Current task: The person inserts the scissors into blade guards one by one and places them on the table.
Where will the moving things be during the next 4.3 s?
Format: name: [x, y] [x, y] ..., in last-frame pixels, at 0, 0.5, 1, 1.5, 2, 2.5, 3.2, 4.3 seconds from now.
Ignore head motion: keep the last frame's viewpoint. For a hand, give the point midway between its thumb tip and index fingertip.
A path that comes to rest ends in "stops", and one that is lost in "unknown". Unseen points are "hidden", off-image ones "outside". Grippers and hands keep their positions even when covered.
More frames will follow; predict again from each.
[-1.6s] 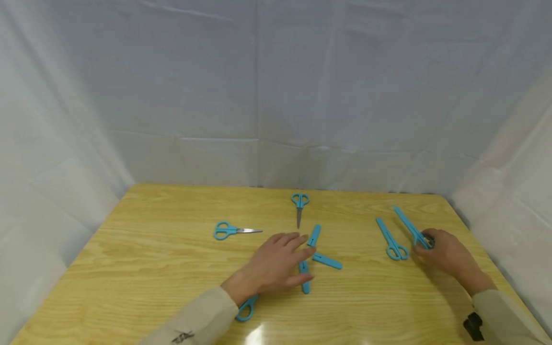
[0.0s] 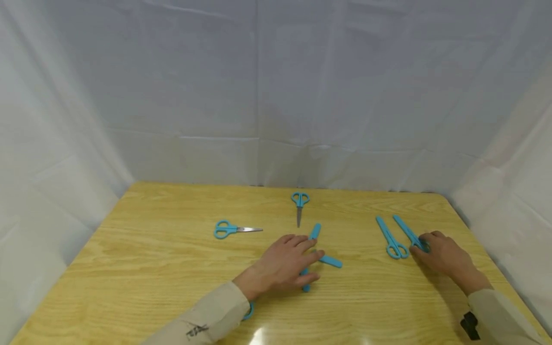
blue-handled scissors: [249, 310] [249, 310] [249, 310] [249, 310] [249, 310] [250, 292] [245, 288] [240, 290]
left hand: [312, 261] [301, 256] [282, 255] [259, 264] [244, 285] [243, 300] [237, 300] [224, 298]
right hand: [403, 241] [402, 239] [383, 236] [355, 241] [330, 251] [319, 256] stops

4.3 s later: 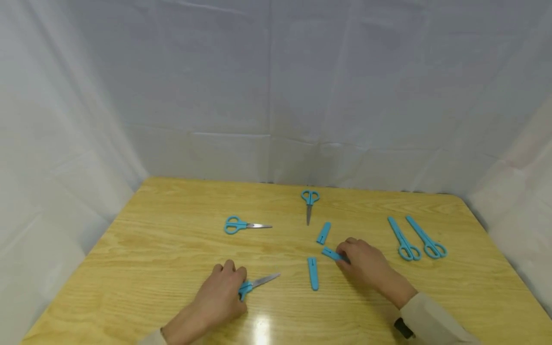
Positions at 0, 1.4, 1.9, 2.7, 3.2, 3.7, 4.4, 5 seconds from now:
blue-handled scissors: [249, 286] [249, 271] [266, 275] [270, 280] [278, 280] [279, 282] [282, 280] [284, 280]
blue blade guard: [334, 255] [340, 257] [326, 273] [319, 279] [309, 282] stops
left hand: [233, 292] [236, 272] [253, 274] [256, 278] [264, 278] [266, 280] stops
right hand: [327, 255] [330, 258] [318, 271] [311, 279] [305, 281] [305, 281] [306, 281] [308, 276]

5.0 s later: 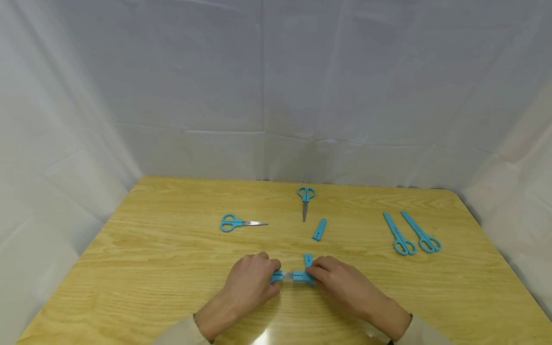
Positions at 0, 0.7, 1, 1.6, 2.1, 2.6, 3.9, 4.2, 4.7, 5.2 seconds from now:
blue-handled scissors: [279, 276] [281, 278] [282, 279] [281, 281] [282, 282] [281, 284] [284, 269] [286, 266] [287, 267] [288, 290]
blue blade guard: [304, 277] [300, 278] [298, 279] [296, 281] [297, 282] [298, 283] [296, 253] [293, 245] [285, 243] [277, 277]
left hand: [265, 276] [269, 279] [270, 280] [269, 283] [270, 283] [275, 281] [274, 267] [277, 264] [274, 255] [270, 271]
right hand: [304, 272] [301, 275] [299, 275] [296, 278] [296, 280] [297, 281] [299, 262] [284, 277] [286, 273] [291, 286]

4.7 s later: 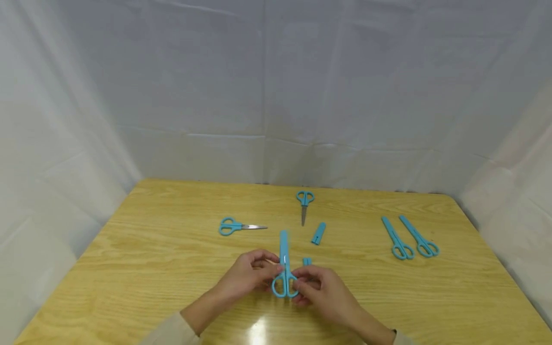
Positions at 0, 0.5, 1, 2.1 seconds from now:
blue-handled scissors: [285, 270] [286, 293] [293, 290] [308, 282]
blue blade guard: [284, 246] [276, 281] [276, 285] [291, 273]
left hand: [273, 258] [269, 274] [269, 290] [280, 270]
right hand: [285, 276] [289, 289] [292, 285] [308, 287]

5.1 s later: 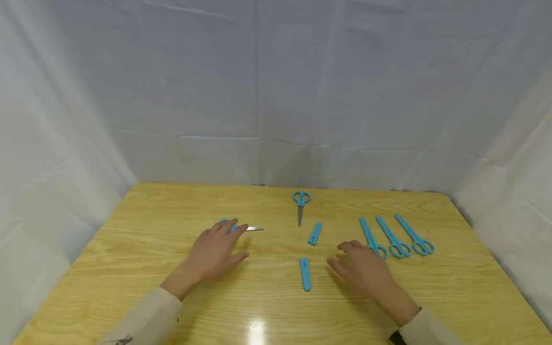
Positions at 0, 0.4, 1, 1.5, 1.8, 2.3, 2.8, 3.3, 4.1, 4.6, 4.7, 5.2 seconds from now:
blue-handled scissors: [238, 228] [238, 228] [237, 228] [236, 228] [235, 229] [233, 229] [234, 232] [233, 233] [233, 236] [242, 252] [245, 255] [250, 262]
blue blade guard: [305, 274] [305, 274] [305, 274] [305, 269] [304, 269] [305, 269] [306, 267] [306, 266] [313, 257] [307, 257] [305, 260] [300, 265]
left hand: [242, 238] [229, 230] [224, 222] [222, 223] [223, 224] [223, 228] [223, 230] [222, 231] [222, 234] [230, 249] [233, 252] [239, 259]
right hand: [324, 253] [307, 263] [297, 268] [298, 270] [298, 272] [299, 273] [303, 273] [305, 273] [306, 259] [300, 257] [297, 259] [292, 265]

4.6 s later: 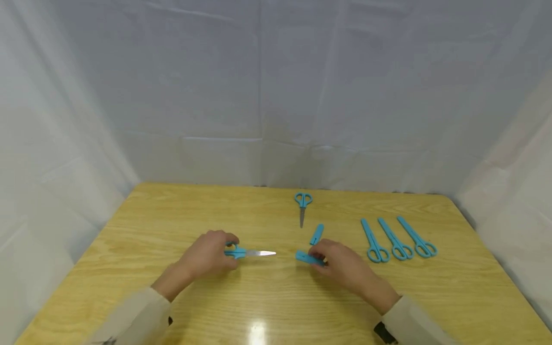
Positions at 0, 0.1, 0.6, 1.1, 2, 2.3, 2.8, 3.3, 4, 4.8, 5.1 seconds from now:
blue-handled scissors: [244, 253] [247, 257] [253, 264] [253, 266] [259, 272] [261, 273] [263, 275] [264, 276] [266, 277] [268, 277] [268, 283]
blue blade guard: [310, 259] [307, 262] [302, 267] [301, 269] [291, 274] [287, 275] [285, 276] [283, 276] [281, 277] [284, 277] [287, 279]
left hand: [232, 250] [235, 253] [241, 261] [241, 262] [247, 267] [249, 269] [251, 270] [252, 273] [256, 272] stops
right hand: [302, 259] [299, 261] [294, 266] [293, 269] [284, 273] stops

